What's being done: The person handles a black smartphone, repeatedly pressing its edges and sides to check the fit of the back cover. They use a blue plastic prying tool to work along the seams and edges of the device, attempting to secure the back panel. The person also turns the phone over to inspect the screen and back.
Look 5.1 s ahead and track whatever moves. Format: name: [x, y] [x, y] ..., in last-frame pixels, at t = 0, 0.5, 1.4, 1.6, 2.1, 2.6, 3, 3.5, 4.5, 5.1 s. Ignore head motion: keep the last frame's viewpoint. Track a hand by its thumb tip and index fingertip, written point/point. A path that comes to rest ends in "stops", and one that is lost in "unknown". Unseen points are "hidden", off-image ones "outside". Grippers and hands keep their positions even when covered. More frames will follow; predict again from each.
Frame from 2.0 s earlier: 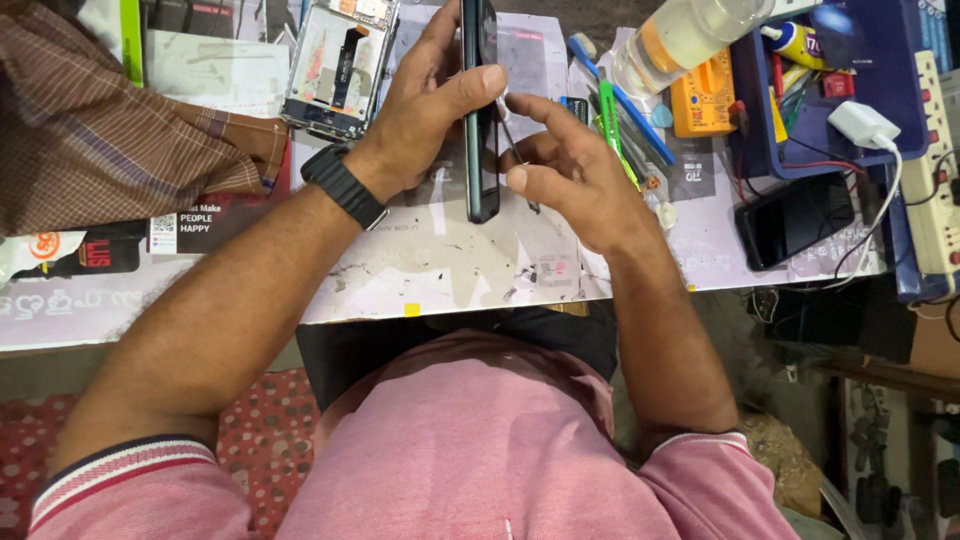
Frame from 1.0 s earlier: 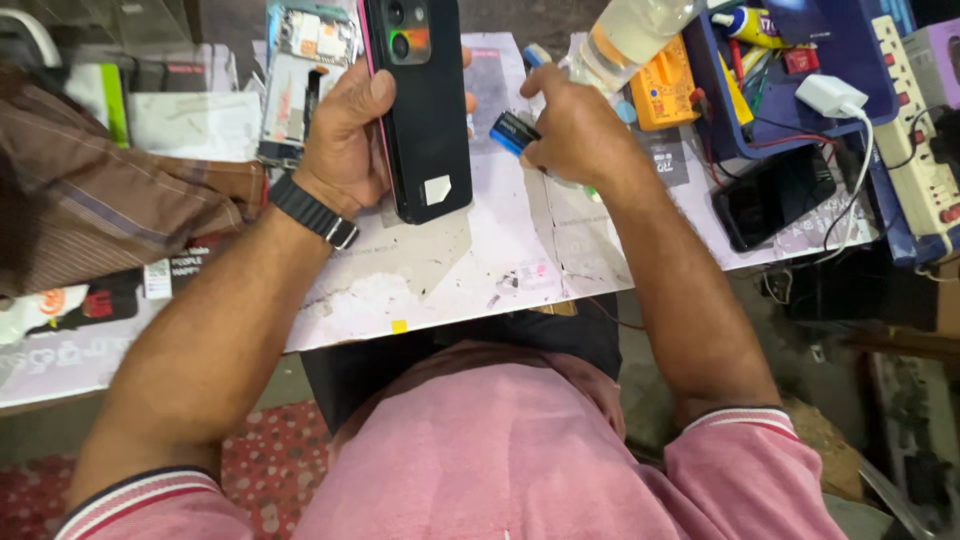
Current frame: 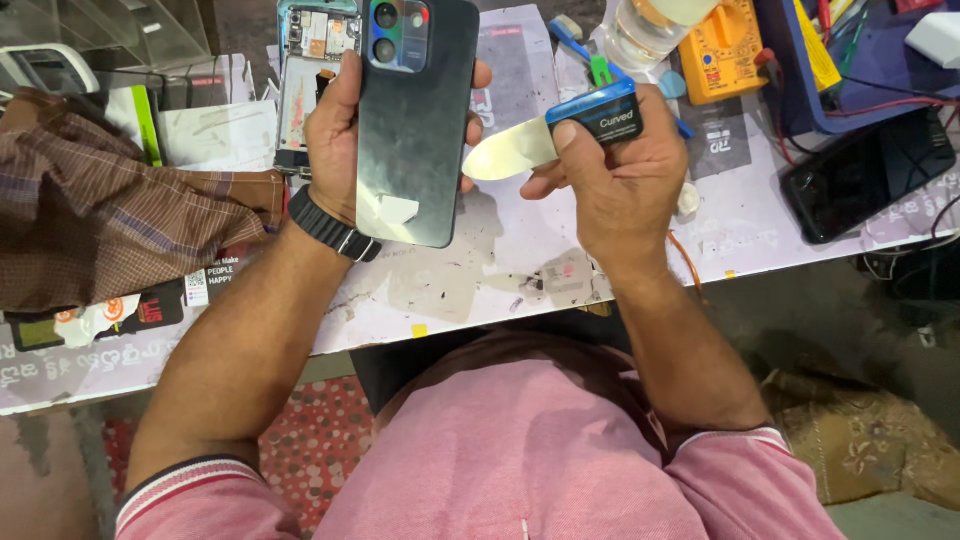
black smartphone: [415, 120] [416, 123] [412, 125] [411, 123] [405, 123] [401, 122] [400, 123] [399, 121] [403, 113] [396, 88]
blue-handled prying tool with metal blade: [552, 133] [545, 139] [541, 153] [538, 156] [532, 171] [529, 177] [528, 179] [525, 184] [522, 181] [484, 196]
left hand: [339, 49]/[456, 52] [338, 50]/[453, 53] [334, 54]/[444, 49] [332, 53]/[443, 47] [327, 47]/[437, 52] [324, 47]/[432, 50] [321, 50]/[431, 50] [320, 51]/[425, 48] [329, 46]/[421, 54] [306, 37]/[398, 28]
right hand: [568, 122]/[581, 101] [560, 130]/[573, 115] [555, 144]/[567, 138] [551, 148]/[563, 142] [544, 161]/[559, 156] [544, 169]/[558, 166] [543, 172]/[560, 168] [539, 177]/[554, 171] [538, 169]/[546, 160] [505, 190]/[515, 176]

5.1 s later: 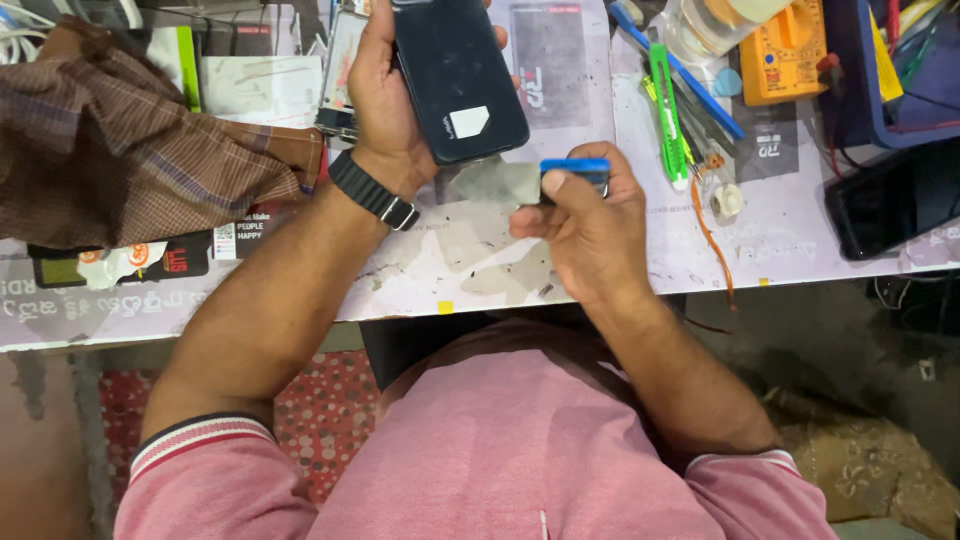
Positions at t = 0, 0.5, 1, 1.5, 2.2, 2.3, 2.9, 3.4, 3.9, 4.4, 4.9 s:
black smartphone: [454, 60] [463, 53] [469, 57] [456, 72] [462, 61] [466, 52] [474, 37] [475, 38] [494, 98] [498, 123] [506, 127]
blue-handled prying tool with metal blade: [534, 180] [521, 180] [531, 167] [538, 175] [547, 160] [553, 150] [568, 130] [567, 146] [601, 135] [563, 172] [606, 124]
left hand: outside outside outside outside/[476, 3] outside outside [424, 56]/outside [436, 86]/outside [454, 120]/[536, 28] [465, 135]/[541, 65] [449, 149]/[542, 80]
right hand: [554, 176]/[566, 164] [545, 176]/[554, 160] [553, 161]/[564, 147] [560, 168]/[574, 152] [569, 152]/[581, 137] [578, 144]/[588, 128] [602, 125]/[604, 109] [596, 139]/[606, 119] [602, 129]/[624, 93] [554, 169]/[568, 134] [600, 121]/[613, 101]

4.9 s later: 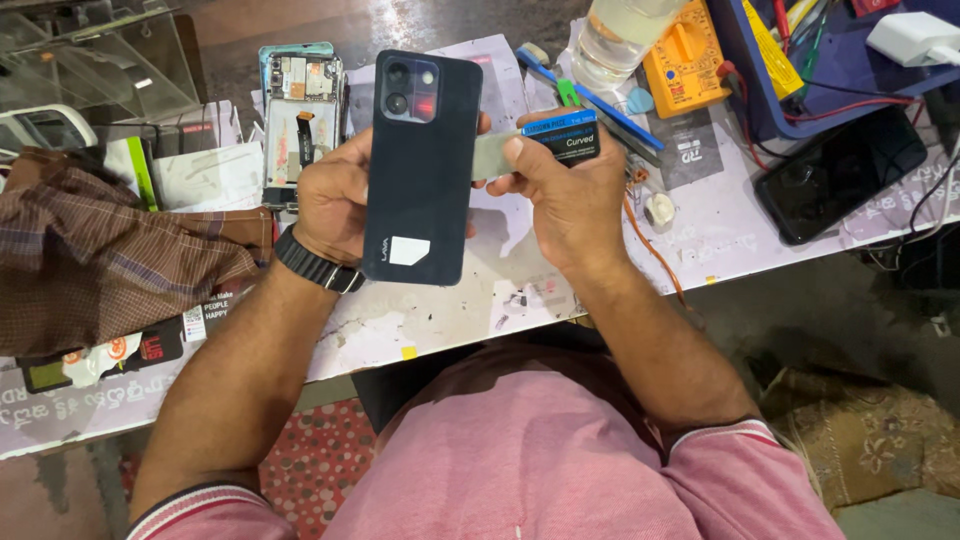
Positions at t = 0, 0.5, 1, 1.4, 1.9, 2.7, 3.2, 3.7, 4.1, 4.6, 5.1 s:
black smartphone: [423, 166] [426, 173] [434, 183] [440, 184] [441, 197] [432, 205] [434, 218] [431, 213] [430, 215] [431, 221] [431, 207]
blue-handled prying tool with metal blade: [522, 147] [523, 152] [548, 135] [562, 125] [573, 134] [559, 143] [549, 164] [548, 160] [543, 159] [539, 162] [539, 143]
left hand: [372, 195]/[450, 119] [399, 166]/[461, 126] [410, 176]/[466, 142] [416, 178]/[477, 147] [424, 190]/[483, 165] [423, 198]/[477, 184] [423, 213]/[474, 204] [424, 200]/[472, 194] [425, 201]/[470, 195] [424, 212]/[473, 207] [426, 194]/[468, 194]
right hand: [514, 146]/[525, 125] [503, 152]/[511, 139] [514, 141]/[518, 133] [528, 127]/[531, 119] [537, 143]/[538, 131] [530, 149]/[533, 142] [527, 169]/[527, 163] [523, 160]/[524, 155] [518, 161]/[521, 156] [521, 162]/[522, 161] [515, 147]/[518, 141]

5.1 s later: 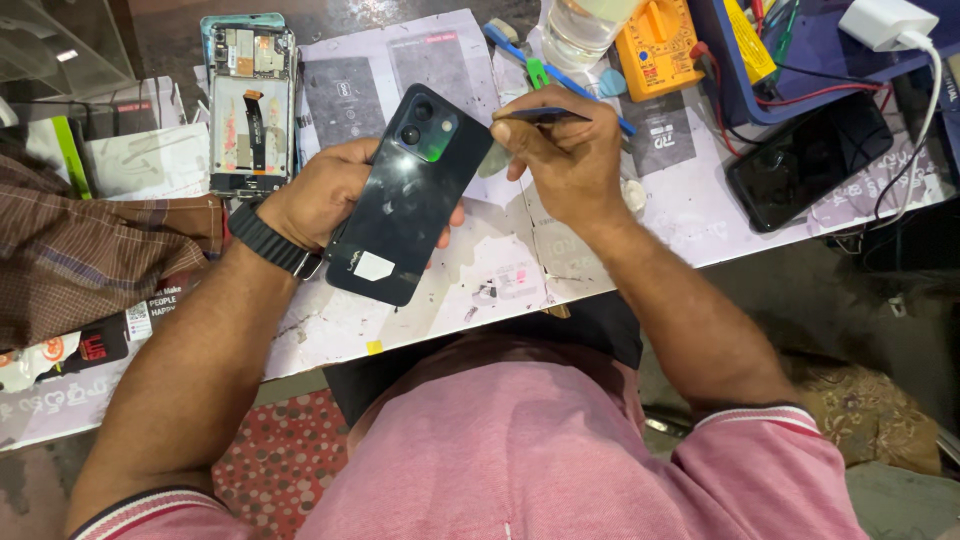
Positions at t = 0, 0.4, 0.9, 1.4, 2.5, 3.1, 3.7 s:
black smartphone: [408, 195] [408, 196] [409, 194] [410, 195] [412, 198] [407, 184] [394, 167]
blue-handled prying tool with metal blade: [522, 123] [522, 126] [514, 113] [512, 120] [520, 113] [530, 102] [540, 130]
left hand: [402, 181]/[448, 180] [400, 181]/[448, 178] [398, 185]/[450, 178] [402, 185]/[450, 178] [409, 189]/[451, 187] [398, 175]/[445, 163] [387, 154]/[432, 149]
right hand: [497, 128]/[499, 121] [492, 123]/[496, 119] [487, 117]/[492, 112] [487, 118]/[491, 110] [495, 130]/[501, 121] [494, 116]/[495, 110] [516, 150]/[520, 147]

